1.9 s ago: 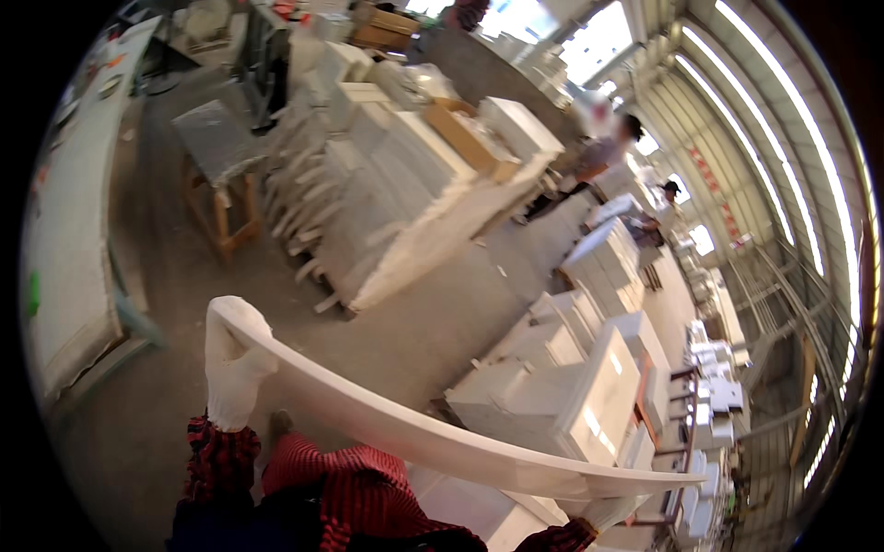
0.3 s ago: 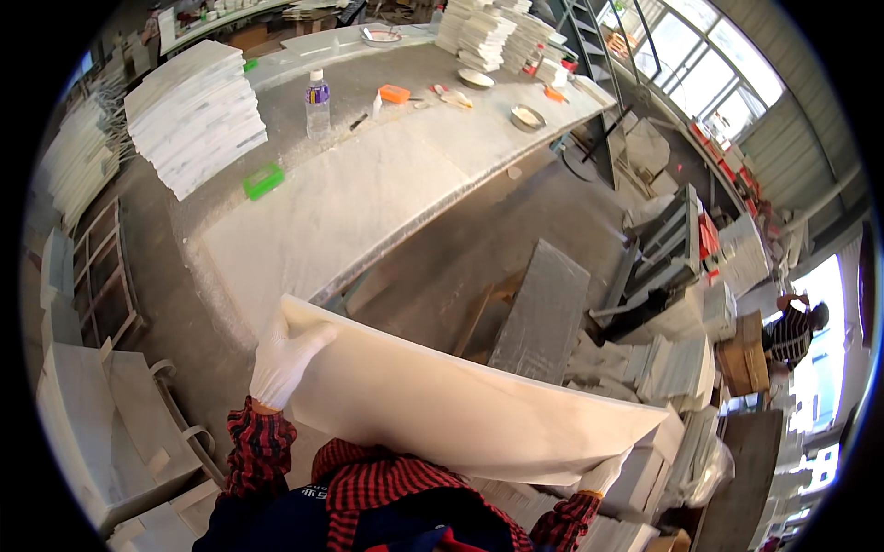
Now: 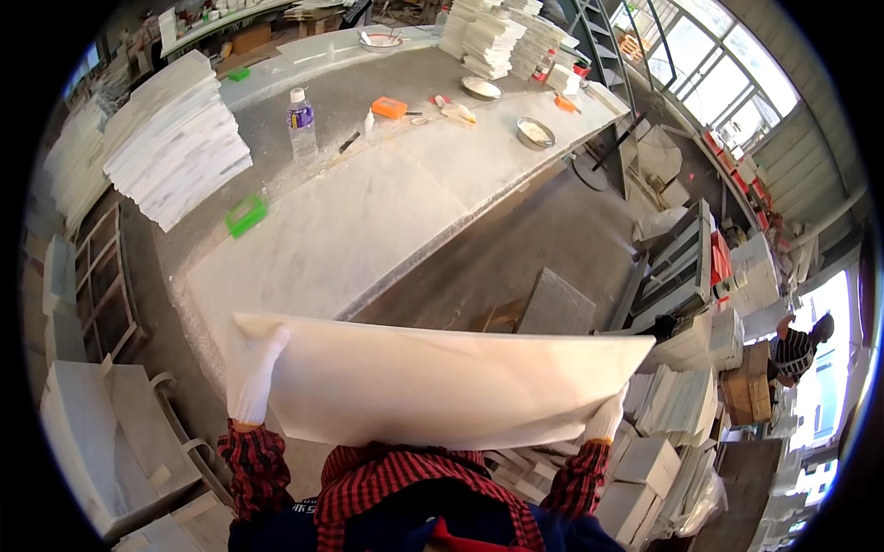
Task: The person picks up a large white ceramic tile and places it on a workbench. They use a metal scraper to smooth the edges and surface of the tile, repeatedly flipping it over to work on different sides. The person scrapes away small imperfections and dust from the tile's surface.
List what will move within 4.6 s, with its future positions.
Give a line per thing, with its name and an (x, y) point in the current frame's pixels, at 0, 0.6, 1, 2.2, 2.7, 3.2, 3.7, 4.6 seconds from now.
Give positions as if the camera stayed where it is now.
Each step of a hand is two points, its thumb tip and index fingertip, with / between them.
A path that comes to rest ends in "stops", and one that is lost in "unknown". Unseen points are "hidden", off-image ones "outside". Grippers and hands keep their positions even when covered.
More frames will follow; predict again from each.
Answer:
large white marble-patterned tile: (435, 386) (435, 246) (440, 225) (422, 242) (419, 222) (424, 219) (421, 216) (417, 216)
left hand: (279, 328)/(260, 315) (288, 247)/(268, 257) (299, 245)/(285, 263) (385, 323)/(384, 342) (362, 308)/(371, 329) (357, 314)/(372, 332) (351, 301)/(351, 328) (459, 235)/(467, 244)
right hand: (625, 379)/(606, 372) (551, 196)/(549, 205) (541, 175)/(542, 181) (540, 182)/(541, 189) (529, 172)/(532, 168) (534, 174)/(532, 167) (532, 173)/(530, 168) (509, 207)/(504, 231)

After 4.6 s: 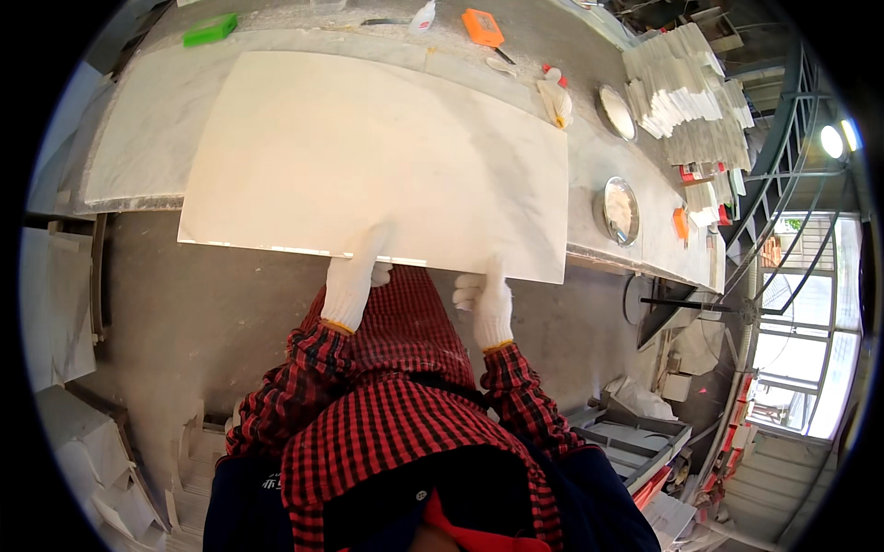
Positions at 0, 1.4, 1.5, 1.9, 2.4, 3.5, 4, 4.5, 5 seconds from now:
white wiping rag with yellow trim: (554, 101) (558, 118) (552, 107) (570, 110) (540, 191) (173, 171) (470, 178) (530, 194) (166, 280)
left hand: (381, 228)/(384, 247) (361, 225)/(376, 244) (358, 226)/(375, 245) (355, 231)/(374, 245) (359, 226)/(376, 242) (234, 279)/(273, 277) (247, 256)/(301, 257) (262, 270)/(312, 266) (175, 322)/(203, 282)
right hand: (496, 257)/(465, 275) (542, 113)/(569, 109) (541, 98)/(574, 99) (570, 108)/(580, 110) (538, 171)/(560, 158) (159, 172)/(155, 157) (456, 175)/(460, 150) (517, 176)/(532, 162) (174, 296)/(169, 285)

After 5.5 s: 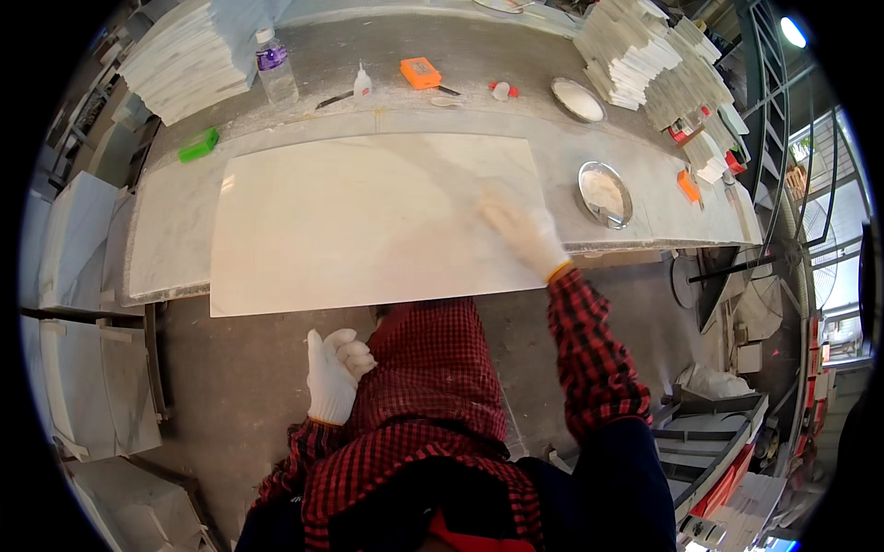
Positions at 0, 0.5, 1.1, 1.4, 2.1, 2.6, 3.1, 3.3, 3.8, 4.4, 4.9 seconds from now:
white wiping rag with yellow trim: (495, 210) (535, 227) (299, 269) (201, 383) (303, 281) (206, 355) (298, 169) (257, 164) (194, 350) (292, 285) (535, 247)
left hand: (309, 331)/(349, 337) (324, 329)/(365, 337) (265, 360)/(298, 342) (293, 382)/(294, 364) (334, 354)/(360, 354) (330, 369)/(347, 363) (258, 337)/(293, 321) (243, 337)/(278, 316) (222, 379)/(231, 348) (211, 338)/(238, 313) (275, 280)/(297, 271)
right hand: (488, 220)/(480, 199) (534, 233)/(532, 214) (287, 299)/(284, 280) (211, 394)/(206, 390) (341, 258)/(330, 233) (229, 351)/(221, 346) (341, 159)/(344, 142) (282, 170)/(281, 152) (209, 371)/(199, 365) (303, 300)/(299, 284) (485, 245)/(484, 227)

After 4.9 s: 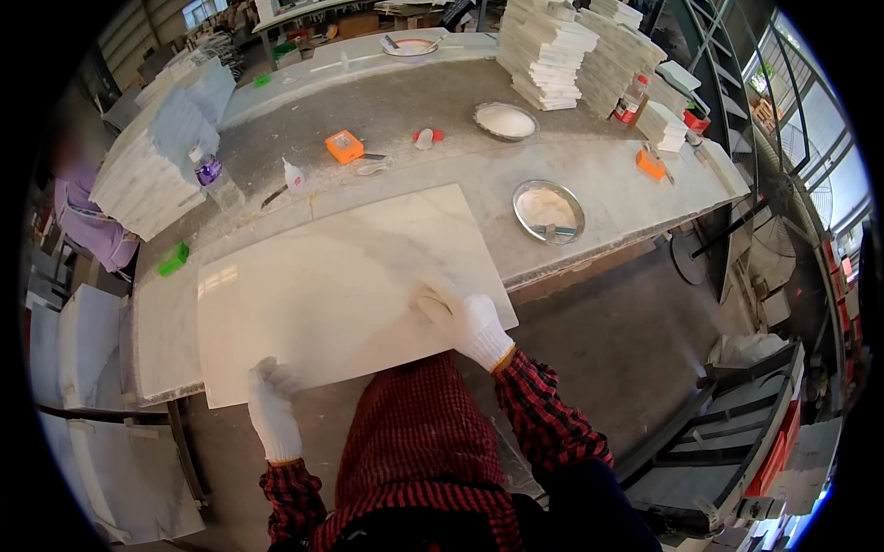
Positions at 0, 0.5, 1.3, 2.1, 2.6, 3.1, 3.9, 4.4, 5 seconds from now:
large white marble-patterned tile: (352, 290) (350, 297) (352, 305) (358, 301) (368, 332) (368, 322) (372, 299) (375, 220) (327, 236)
white wiping rag with yellow trim: (434, 304) (436, 211) (378, 169) stops
left hand: (252, 372)/(271, 361) (240, 386)/(255, 378) (217, 386)/(203, 380) (212, 388)/(209, 385) (264, 469)/(265, 459) (248, 433)/(221, 422) (292, 276)/(279, 285) (229, 277)/(240, 290) (291, 377)/(311, 364)
right hand: (424, 303)/(420, 285) (437, 211)/(440, 198) (448, 226)/(445, 211) (460, 385)/(449, 387) (433, 354)/(417, 353) (435, 353)/(419, 350) (427, 346)/(410, 347) (445, 286)/(435, 286) (314, 168)/(314, 137)

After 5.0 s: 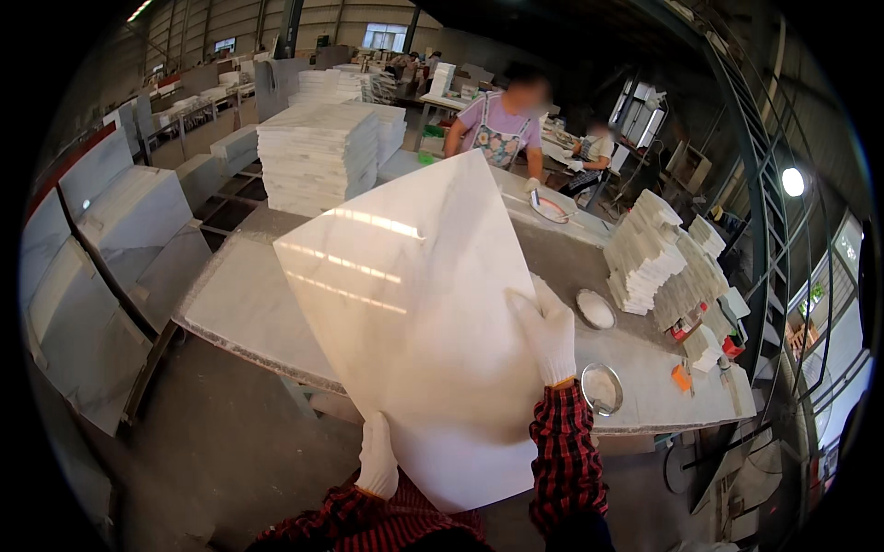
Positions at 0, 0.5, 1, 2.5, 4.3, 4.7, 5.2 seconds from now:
large white marble-patterned tile: (428, 324) (412, 332) (425, 397) (447, 397) (372, 358) (376, 373) (384, 380)
left hand: (377, 411)/(384, 410) (419, 432)/(418, 429) (432, 485)/(429, 481) (419, 303)/(394, 294) (355, 260)/(345, 236) (391, 275)/(374, 251) (396, 277)/(384, 254)
right hand: (517, 295)/(519, 273) (482, 279)/(482, 268) (483, 347)/(486, 342) (526, 426)/(546, 410) (467, 460)/(487, 456) (437, 478)/(456, 465) (490, 473)/(467, 459)

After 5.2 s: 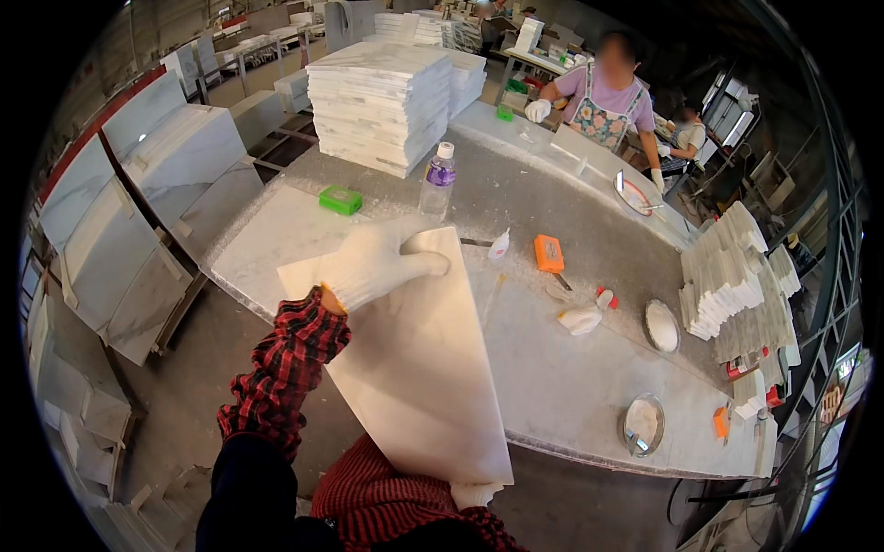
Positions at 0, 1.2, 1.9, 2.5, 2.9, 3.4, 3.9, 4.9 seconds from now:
large white marble-patterned tile: (414, 366) (411, 358) (440, 368) (440, 370) (455, 379) (455, 382) (460, 384) (440, 374)
small metal scraper blade: (635, 444) (635, 444) (635, 444) (635, 444) (635, 444) (637, 442) (648, 434) (626, 386)
left hand: (440, 265)/(432, 231) (426, 255)/(419, 241) (481, 312)/(474, 295) (479, 313)/(477, 294) (469, 296)/(483, 277) (461, 282)/(472, 263) (462, 287)/(472, 270) (483, 300)/(491, 282)
right hand: (504, 474)/(486, 453) (551, 489)/(532, 489) (501, 458)/(488, 461) (517, 459)/(507, 459) (574, 468)/(554, 471) (634, 450)/(643, 447) (649, 447)/(651, 440) (635, 413)/(630, 400)

